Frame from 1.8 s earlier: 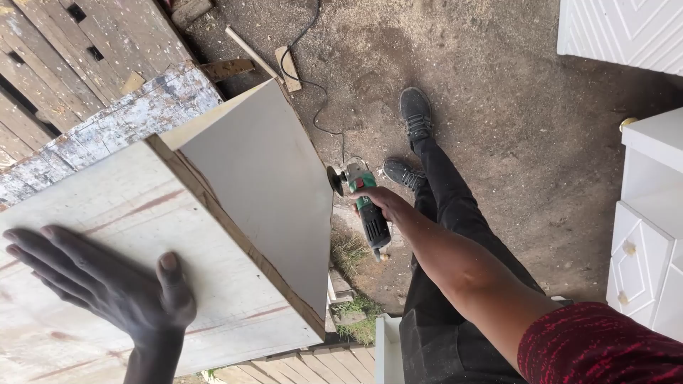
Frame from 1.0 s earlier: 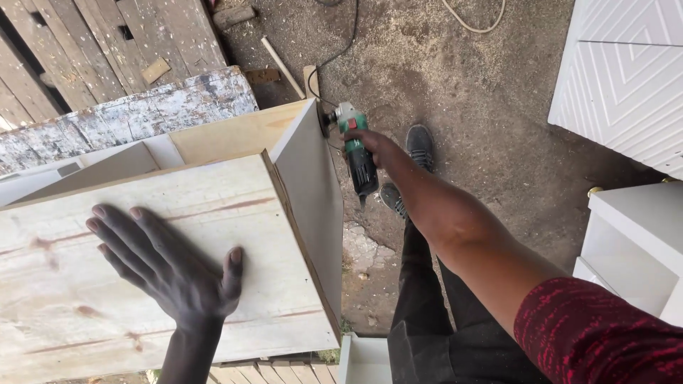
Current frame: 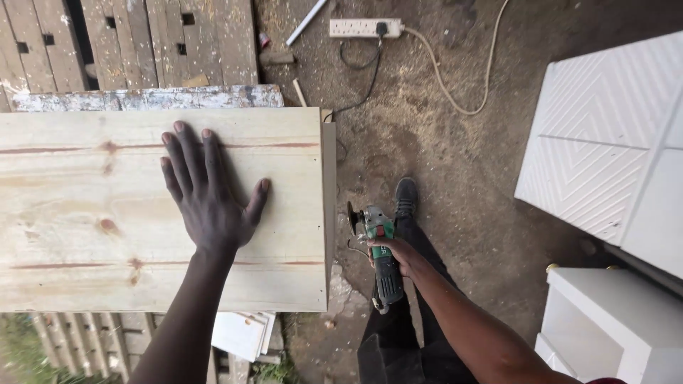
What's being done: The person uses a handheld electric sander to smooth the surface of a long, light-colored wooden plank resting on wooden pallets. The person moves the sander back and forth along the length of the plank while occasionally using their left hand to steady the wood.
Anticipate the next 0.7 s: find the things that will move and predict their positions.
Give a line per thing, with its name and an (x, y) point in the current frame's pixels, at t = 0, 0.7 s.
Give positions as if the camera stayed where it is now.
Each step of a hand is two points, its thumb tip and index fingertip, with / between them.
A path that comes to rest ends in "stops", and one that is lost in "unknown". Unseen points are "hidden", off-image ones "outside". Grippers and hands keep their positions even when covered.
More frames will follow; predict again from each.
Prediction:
green and black electric disc sander: (381, 243) (515, 241)
left hand: (266, 179)/(206, 131) (317, 277)/(279, 236)
right hand: (367, 244)/(368, 246) (486, 245)/(490, 227)

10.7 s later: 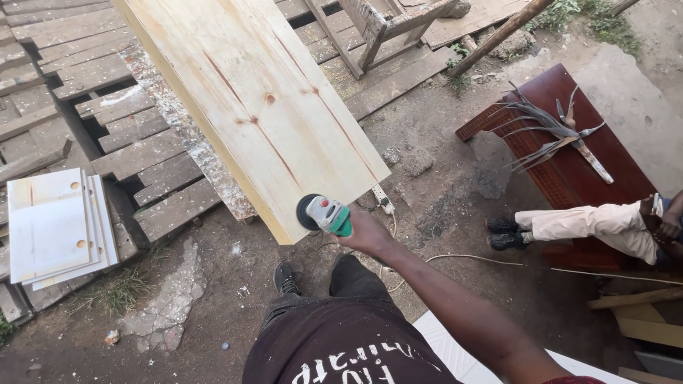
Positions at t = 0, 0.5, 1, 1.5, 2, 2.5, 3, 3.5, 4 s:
green and black electric disc sander: (341, 222) (409, 173) (400, 152) (386, 124) (357, 67) (313, 11) (301, 14) (304, 2) outside
right hand: (338, 240)/(347, 221) (399, 186)/(407, 170) (404, 165)/(398, 140) (393, 137)/(388, 120) (363, 81)/(356, 64) (325, 25)/(313, 9) (318, 26)/(299, 12) (319, 4)/outside outside

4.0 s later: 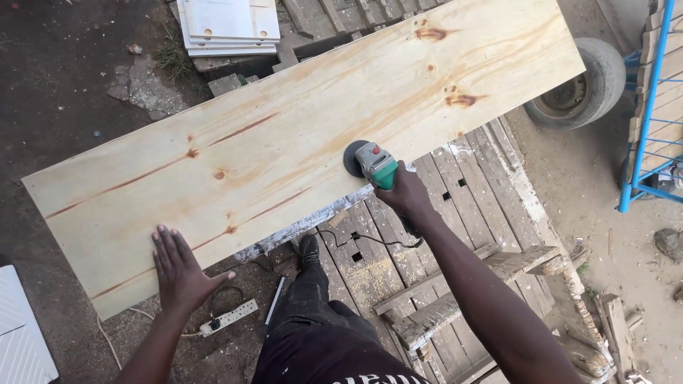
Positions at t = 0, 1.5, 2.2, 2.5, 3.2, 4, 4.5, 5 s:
green and black electric disc sander: (385, 176) (346, 187) (398, 183) (429, 169) (506, 130) (449, 150) (419, 166) (401, 179)
left hand: (233, 274)/(176, 228) (301, 297)/(262, 313) (316, 267)/(283, 278) (323, 270)/(288, 278) (313, 293)/(287, 308) (314, 277)/(299, 288) (302, 279)/(291, 289) (291, 289)/(287, 299)
right hand: (375, 189)/(394, 174) (347, 205)/(356, 181) (397, 199)/(407, 178) (424, 185)/(435, 167) (490, 142)/(496, 143) (436, 164)/(451, 152) (407, 183)/(423, 167) (391, 198)/(406, 179)

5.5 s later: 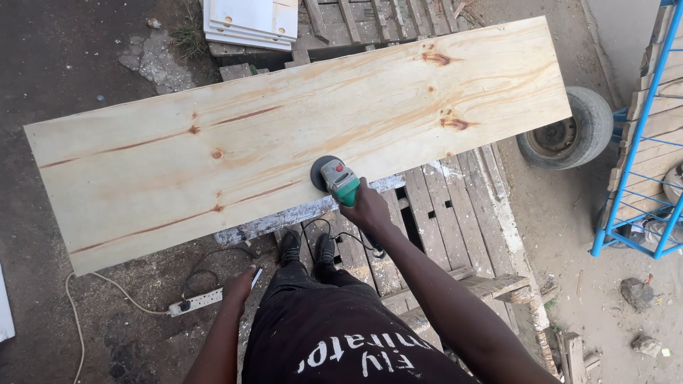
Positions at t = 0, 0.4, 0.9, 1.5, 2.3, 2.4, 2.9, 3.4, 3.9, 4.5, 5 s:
green and black electric disc sander: (348, 191) (319, 205) (381, 178) (410, 139) (466, 140) (457, 139) (398, 138) (296, 149) (238, 185) (289, 163) (351, 125)
left hand: (255, 268)/(248, 277) (257, 258)/(240, 268) (259, 258)/(251, 265) (286, 245)/(276, 255) (450, 195)/(432, 176) (461, 194)/(435, 169) (408, 180)/(390, 172) (330, 196)/(317, 192) (308, 219)/(295, 214) (354, 200)/(337, 195) (400, 172)/(379, 167)
right hand: (338, 206)/(355, 192) (318, 221)/(331, 200) (372, 191)/(387, 173) (401, 152)/(416, 137) (448, 145)/(456, 146) (440, 147)/(446, 150) (385, 149)/(391, 152) (283, 168)/(295, 165) (235, 202)/(247, 190) (283, 177)/(296, 165) (344, 141)/(350, 137)

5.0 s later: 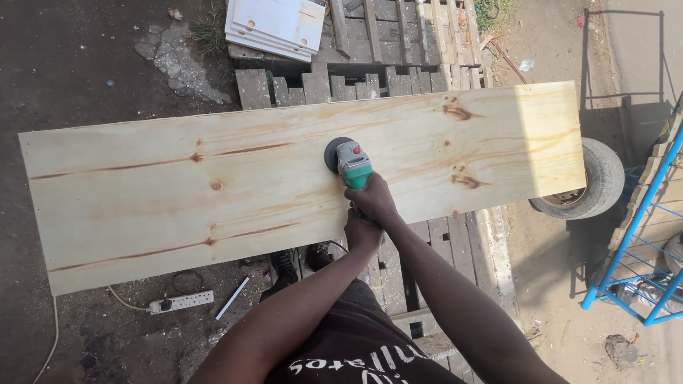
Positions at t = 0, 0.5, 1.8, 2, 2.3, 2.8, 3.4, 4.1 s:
green and black electric disc sander: (359, 177) (423, 164) (346, 162) (323, 163) (290, 164) (225, 184) (249, 193) (389, 167)
left hand: (402, 235)/(382, 223) (434, 215)/(409, 203) (366, 213)/(345, 204) (351, 213)/(330, 205) (325, 215)/(305, 208) (286, 230)/(267, 225) (318, 236)/(296, 230) (412, 219)/(387, 209)
right hand: (349, 194)/(356, 188) (402, 175)/(407, 177) (332, 181)/(336, 180) (312, 182)/(317, 182) (283, 185)/(290, 183) (218, 210)/(233, 200) (243, 216)/(260, 200) (380, 182)/(384, 179)

